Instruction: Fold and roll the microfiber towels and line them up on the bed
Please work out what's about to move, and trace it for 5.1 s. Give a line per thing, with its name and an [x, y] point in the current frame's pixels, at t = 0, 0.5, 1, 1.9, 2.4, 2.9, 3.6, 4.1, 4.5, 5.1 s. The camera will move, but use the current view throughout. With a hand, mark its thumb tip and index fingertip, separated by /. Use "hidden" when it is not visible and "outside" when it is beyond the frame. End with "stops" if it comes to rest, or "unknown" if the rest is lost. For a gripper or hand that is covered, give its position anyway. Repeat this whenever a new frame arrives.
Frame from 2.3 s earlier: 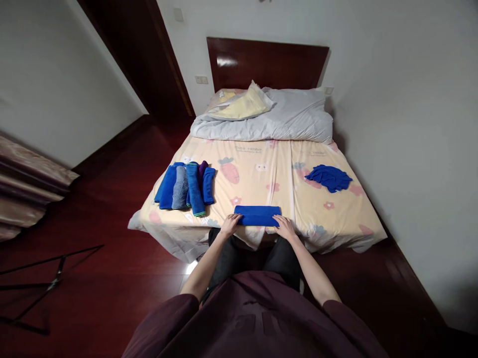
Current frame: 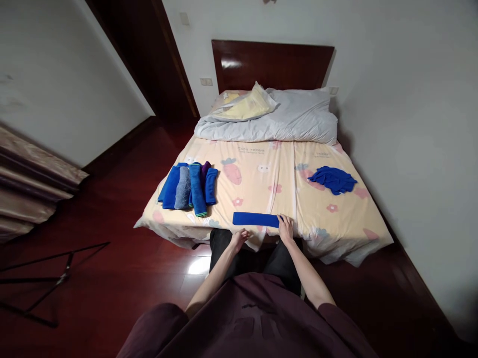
blue microfiber towel: [256, 220] [258, 217] [272, 201] [227, 173] [222, 175] [221, 174] [228, 173] stops
blue microfiber towel: [333, 180] [333, 180] [333, 180] [333, 180] [333, 180] [333, 180] [333, 180] [333, 180] [321, 194] [293, 225]
left hand: [245, 229]/[247, 231] [246, 210]/[247, 214] [270, 200]/[267, 193] [228, 189]/[222, 184] [224, 187]/[219, 183] [224, 186]/[211, 180] [263, 227]/[267, 226] [265, 217]/[266, 219] stops
right hand: [281, 223]/[276, 216] [282, 226]/[276, 216] [265, 205]/[267, 193] [208, 172]/[214, 171] [206, 174]/[212, 173] [207, 175]/[215, 169] [284, 215]/[286, 215] [317, 194]/[317, 191] unknown

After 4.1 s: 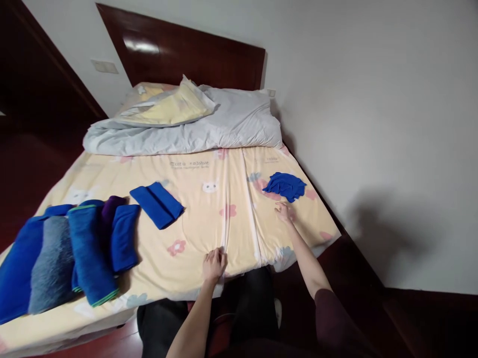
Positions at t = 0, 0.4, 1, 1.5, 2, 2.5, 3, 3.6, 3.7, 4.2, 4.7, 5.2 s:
blue microfiber towel: [285, 186] [278, 205] [256, 256] [249, 266] [258, 349] outside [224, 347] [213, 298] [213, 298] [233, 298] [243, 201] [240, 224]
left hand: [222, 254]/[222, 255] [222, 255]/[223, 254] [222, 254]/[223, 254] [247, 346]/[248, 317] outside outside outside outside outside [38, 347]/[61, 328] [97, 214]/[119, 203] [160, 270]/[174, 260]

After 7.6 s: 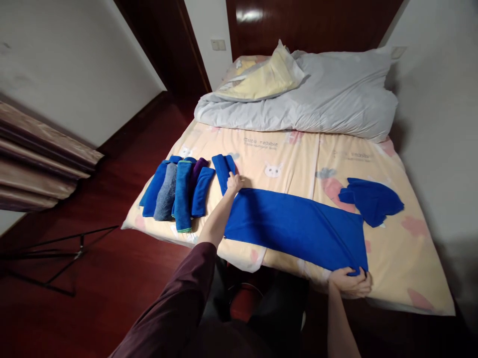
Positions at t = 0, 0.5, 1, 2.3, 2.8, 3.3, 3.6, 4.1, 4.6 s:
blue microfiber towel: [224, 171] [222, 173] [216, 172] stops
blue microfiber towel: [295, 227] [295, 227] [295, 227] [288, 224] [288, 225] [283, 236] [283, 236] [282, 232] [284, 229]
left hand: [241, 181]/[239, 180] [229, 181]/[216, 178] [210, 186]/[208, 175] [222, 233]/[221, 225] [213, 238]/[214, 234] [221, 211]/[223, 207] [236, 197]/[236, 194] [231, 188]/[232, 189] [268, 220]/[270, 209]

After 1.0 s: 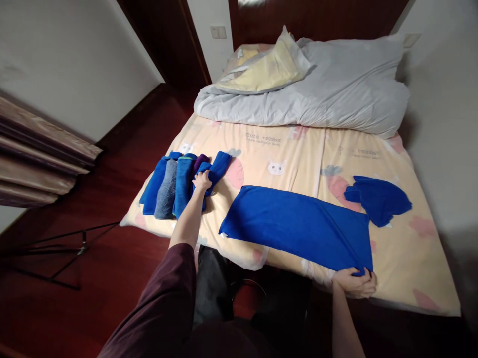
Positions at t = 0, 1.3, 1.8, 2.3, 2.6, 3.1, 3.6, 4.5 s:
blue microfiber towel: [298, 225] [292, 223] [292, 225] [286, 236] [286, 236] [285, 231] stops
left hand: [211, 183]/[209, 171] [224, 232]/[223, 223] [215, 237]/[216, 232] [223, 210]/[225, 205] [238, 195]/[239, 192] [233, 186]/[233, 186] [271, 219]/[273, 207] [269, 218]/[267, 203]

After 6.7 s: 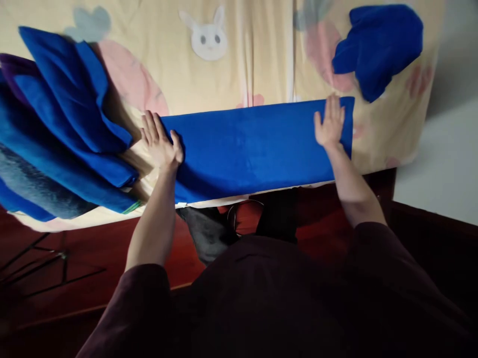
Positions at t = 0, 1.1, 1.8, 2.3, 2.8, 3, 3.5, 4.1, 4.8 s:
blue microfiber towel: [255, 151] [255, 151] [255, 151] [255, 151] [255, 151] [258, 156] [257, 152] [258, 151] [281, 152]
left hand: [175, 128]/[153, 112] [184, 209]/[171, 194] [210, 228]/[205, 215] [211, 226]/[208, 215] [253, 158]/[256, 147] [261, 140]/[264, 128] [259, 107]/[260, 102] [260, 100]/[259, 95] [264, 81]/[270, 73]
right hand: [313, 113]/[324, 96] [335, 161]/[342, 146] [280, 211]/[278, 202] [262, 198]/[265, 195] [264, 188]/[264, 189] [265, 190]/[263, 189] [265, 189]/[255, 188] [266, 190]/[259, 191] [300, 203]/[292, 202]

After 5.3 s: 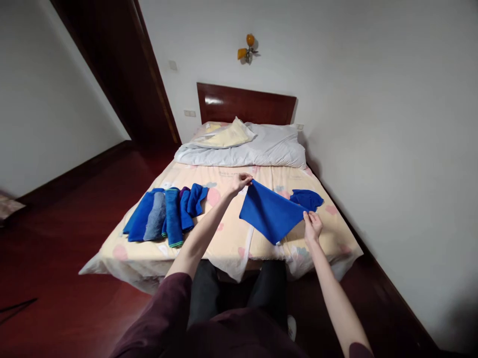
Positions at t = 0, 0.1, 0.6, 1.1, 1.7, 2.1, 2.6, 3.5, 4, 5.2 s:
blue microfiber towel: [270, 210] [271, 206] [262, 209] [249, 227] [248, 190] [243, 224] [243, 226] [244, 226] [243, 227] [244, 222]
left hand: [255, 178]/[252, 179] [252, 176]/[248, 176] [229, 185]/[226, 182] [218, 195]/[215, 194] [218, 186]/[216, 182] [220, 246]/[219, 241] [220, 250]/[215, 246] [228, 209]/[223, 210] [228, 203]/[224, 203] [235, 205]/[235, 200]
right hand: [305, 212]/[306, 211] [306, 205]/[309, 202] [301, 203]/[302, 198] [283, 204]/[285, 201] [274, 192]/[279, 190] [265, 247]/[269, 245] [266, 250]/[274, 250] [261, 210]/[267, 212] [261, 204]/[266, 206] [253, 204]/[253, 201]

